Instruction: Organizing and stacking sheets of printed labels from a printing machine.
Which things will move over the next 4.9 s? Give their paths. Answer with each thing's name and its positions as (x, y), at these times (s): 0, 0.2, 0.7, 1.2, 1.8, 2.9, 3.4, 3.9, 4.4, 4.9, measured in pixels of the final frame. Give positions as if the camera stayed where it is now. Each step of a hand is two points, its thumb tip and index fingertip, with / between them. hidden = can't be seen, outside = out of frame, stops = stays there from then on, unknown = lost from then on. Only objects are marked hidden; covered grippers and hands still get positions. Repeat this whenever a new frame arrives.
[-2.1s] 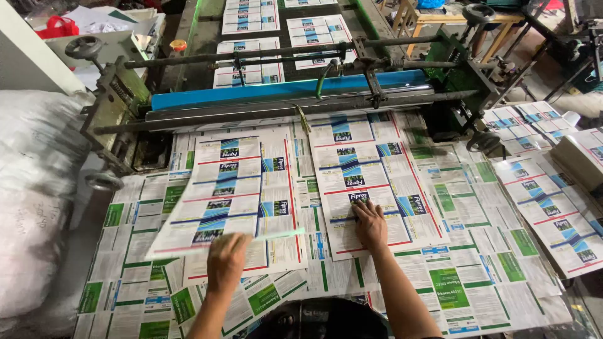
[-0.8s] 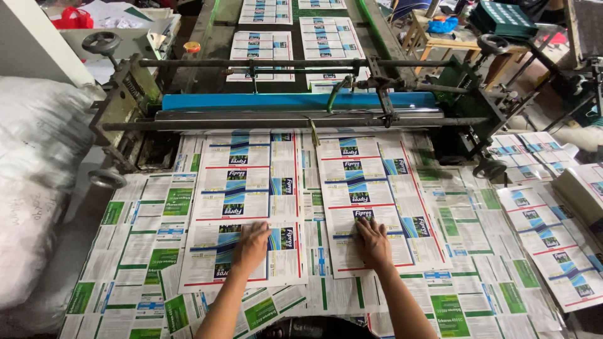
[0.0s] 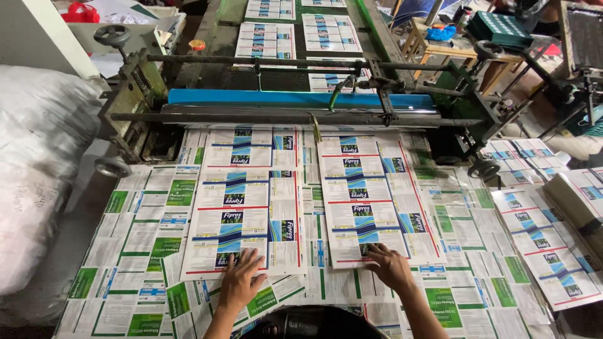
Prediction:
printed Fipros label sheet: (243, 217) (243, 217) (243, 217) (243, 217) (254, 200) (261, 182) (264, 160) (284, 70) stops
printed Fipros label sheet: (374, 193) (373, 195) (378, 194) (380, 176) (364, 65) stops
printed Fipros label sheet: hidden hidden hidden (375, 199) (375, 199) (375, 199) (375, 199) (375, 199) (375, 199) (376, 185)
left hand: (265, 274)/(262, 256) (263, 269)/(262, 256) (262, 271)/(260, 256) (262, 270)/(261, 257) (259, 263)/(256, 259) (255, 252)/(264, 241) (254, 224)/(265, 214) (263, 259)/(261, 244) (266, 276)/(259, 252) (261, 273)/(258, 258)
right hand: (365, 265)/(365, 254) (374, 251)/(371, 249) (376, 268)/(363, 257) (366, 246)/(357, 235) (369, 235)/(369, 224) (368, 237)/(368, 224) (368, 237)/(368, 224) (368, 236)/(367, 225) (369, 274)/(367, 244) (388, 238)/(386, 234)

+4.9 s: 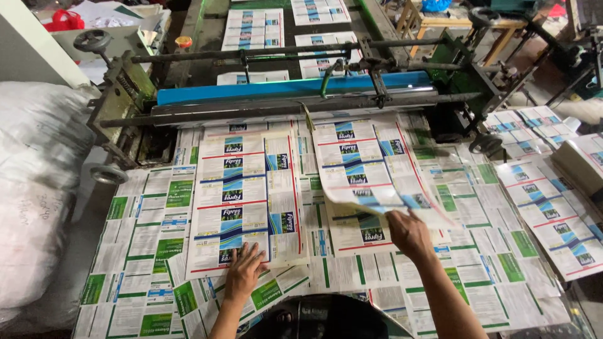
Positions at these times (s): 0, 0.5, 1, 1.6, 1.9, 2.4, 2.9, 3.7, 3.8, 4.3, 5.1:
printed Fipros label sheet: (245, 200) (245, 200) (245, 200) (269, 182) (288, 175) (243, 168) (243, 152) (250, 51) stops
printed Fipros label sheet: (372, 168) (375, 173) (377, 153) (327, 53) stops
printed Fipros label sheet: hidden hidden (396, 206) (396, 206) (396, 206) (396, 206) (396, 206) (365, 169) (367, 171) (371, 170) (370, 156)
left hand: (267, 265)/(263, 250) (265, 266)/(264, 257) (266, 264)/(264, 257) (259, 258)/(256, 258) (241, 243)/(249, 236) (255, 257)/(260, 247) (256, 216)/(263, 210) (265, 264)/(259, 247) (264, 264)/(260, 251) (258, 262)/(256, 258) (261, 264)/(258, 261)
right hand: (390, 220)/(388, 216) (382, 246)/(370, 235) (374, 223)/(366, 210) (371, 213)/(367, 197) (370, 213)/(368, 198) (371, 216)/(372, 206) (372, 215)/(374, 204) (371, 244)/(364, 235) (372, 236)/(369, 231) (378, 244)/(366, 239) (363, 220)/(357, 211)

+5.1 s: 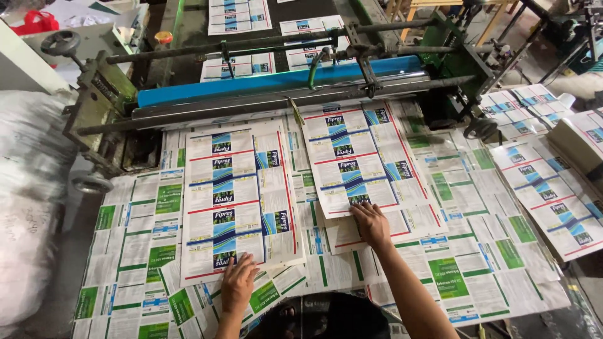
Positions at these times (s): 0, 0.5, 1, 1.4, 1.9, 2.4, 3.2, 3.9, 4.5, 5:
printed Fipros label sheet: (236, 198) (234, 192) (232, 194) (233, 178) (229, 165) (230, 59) stops
printed Fipros label sheet: hidden hidden hidden (197, 257) (197, 257) (197, 257) (197, 257) (197, 257) (197, 257) (209, 218)
printed Fipros label sheet: (360, 155) (286, 48) stops
printed Fipros label sheet: (379, 231) (379, 231) (379, 231) (379, 231) (379, 231) (379, 231) (364, 186) (356, 163) (352, 144) (338, 130)
left hand: (257, 267)/(253, 265) (247, 250)/(244, 251) (245, 268)/(252, 262) (244, 243)/(250, 238) (250, 222)/(254, 218) (258, 272)/(251, 256) (251, 264)/(249, 258) (249, 268)/(246, 259) (248, 265)/(247, 258) (243, 268)/(249, 261)
right hand: (358, 215)/(352, 206) (356, 213)/(355, 196) (359, 212)/(356, 197) (360, 211)/(357, 198) (358, 210)/(356, 200) (367, 249)/(366, 228) (383, 228)/(369, 223) (364, 222)/(355, 214) (362, 212)/(357, 193) (361, 213)/(357, 198)

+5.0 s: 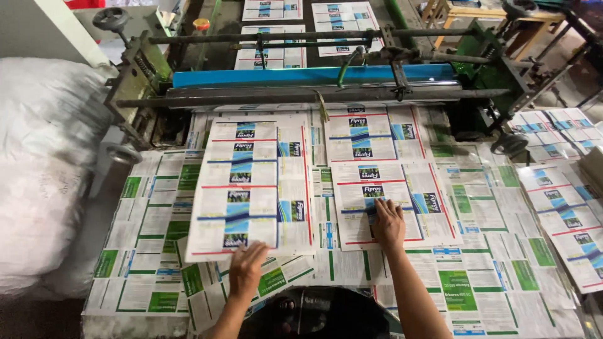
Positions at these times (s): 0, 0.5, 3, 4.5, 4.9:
printed Fipros label sheet: (250, 186) (261, 162) (271, 44) stops
printed Fipros label sheet: (391, 202) (391, 202) (391, 202) (390, 169) (401, 194)
left hand: (258, 251)/(265, 245) (261, 232)/(269, 224) (253, 274)/(249, 255) (259, 253)/(251, 238) (249, 250)/(250, 244)
right hand: (379, 214)/(377, 198) (379, 211)/(377, 198) (421, 316)/(433, 314) (396, 230)/(391, 229) (407, 232)/(396, 221)

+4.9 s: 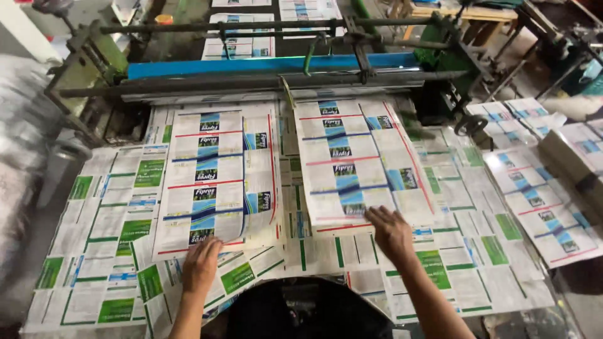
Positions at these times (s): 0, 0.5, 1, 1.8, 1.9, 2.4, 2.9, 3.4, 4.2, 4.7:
printed Fipros label sheet: (220, 174) (222, 171) (221, 175) (224, 161) (224, 153) (229, 134) (245, 38) stops
printed Fipros label sheet: (360, 160) (357, 149) (347, 137) (325, 34) stops
printed Fipros label sheet: hidden (363, 168) (363, 168) (363, 168) (363, 168) (363, 168) (363, 168) (359, 167) (357, 161) (356, 155)
left hand: (218, 249)/(219, 242) (218, 246)/(221, 241) (218, 244)/(218, 241) (223, 234)/(228, 226) (222, 227)/(227, 219) (227, 197)/(234, 190) (252, 249)/(246, 224) (245, 245)/(238, 231) (238, 242)/(235, 238) (236, 244)/(233, 240)
right hand: (379, 220)/(368, 211) (369, 214)/(359, 204) (363, 204)/(358, 185) (362, 200)/(361, 186) (362, 200)/(361, 186) (362, 199)/(361, 187) (361, 206)/(359, 198) (358, 230)/(357, 216) (368, 223)/(360, 221) (361, 217)/(354, 212)

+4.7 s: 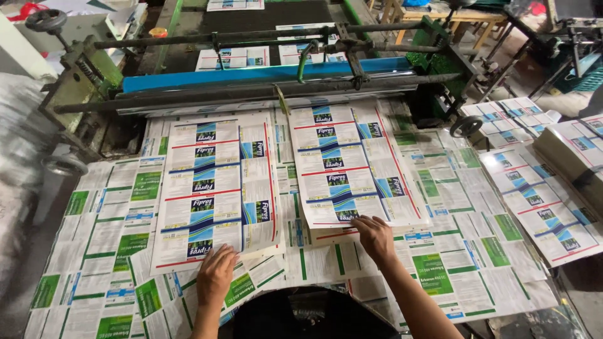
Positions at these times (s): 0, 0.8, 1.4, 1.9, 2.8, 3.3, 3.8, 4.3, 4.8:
printed Fipros label sheet: (219, 186) (219, 186) (214, 178) (215, 178) (217, 147) (210, 137) stops
printed Fipros label sheet: (351, 162) (348, 143) (306, 46) stops
printed Fipros label sheet: hidden (355, 171) (355, 171) (355, 171) (355, 171) (355, 171) (357, 173) (356, 165) (346, 154)
left hand: (236, 257)/(233, 253) (238, 256)/(235, 253) (218, 230)/(224, 225) (227, 244)/(232, 236) (231, 205)/(236, 198) (240, 254)/(236, 240) (237, 259)/(233, 245) (234, 254)/(231, 250) (235, 254)/(231, 250)
right hand: (361, 223)/(353, 219) (355, 203)/(346, 189) (355, 204)/(353, 186) (353, 201)/(352, 186) (352, 200)/(351, 186) (354, 215)/(349, 201) (357, 233)/(351, 223) (368, 221)/(356, 217) (356, 216)/(344, 206)

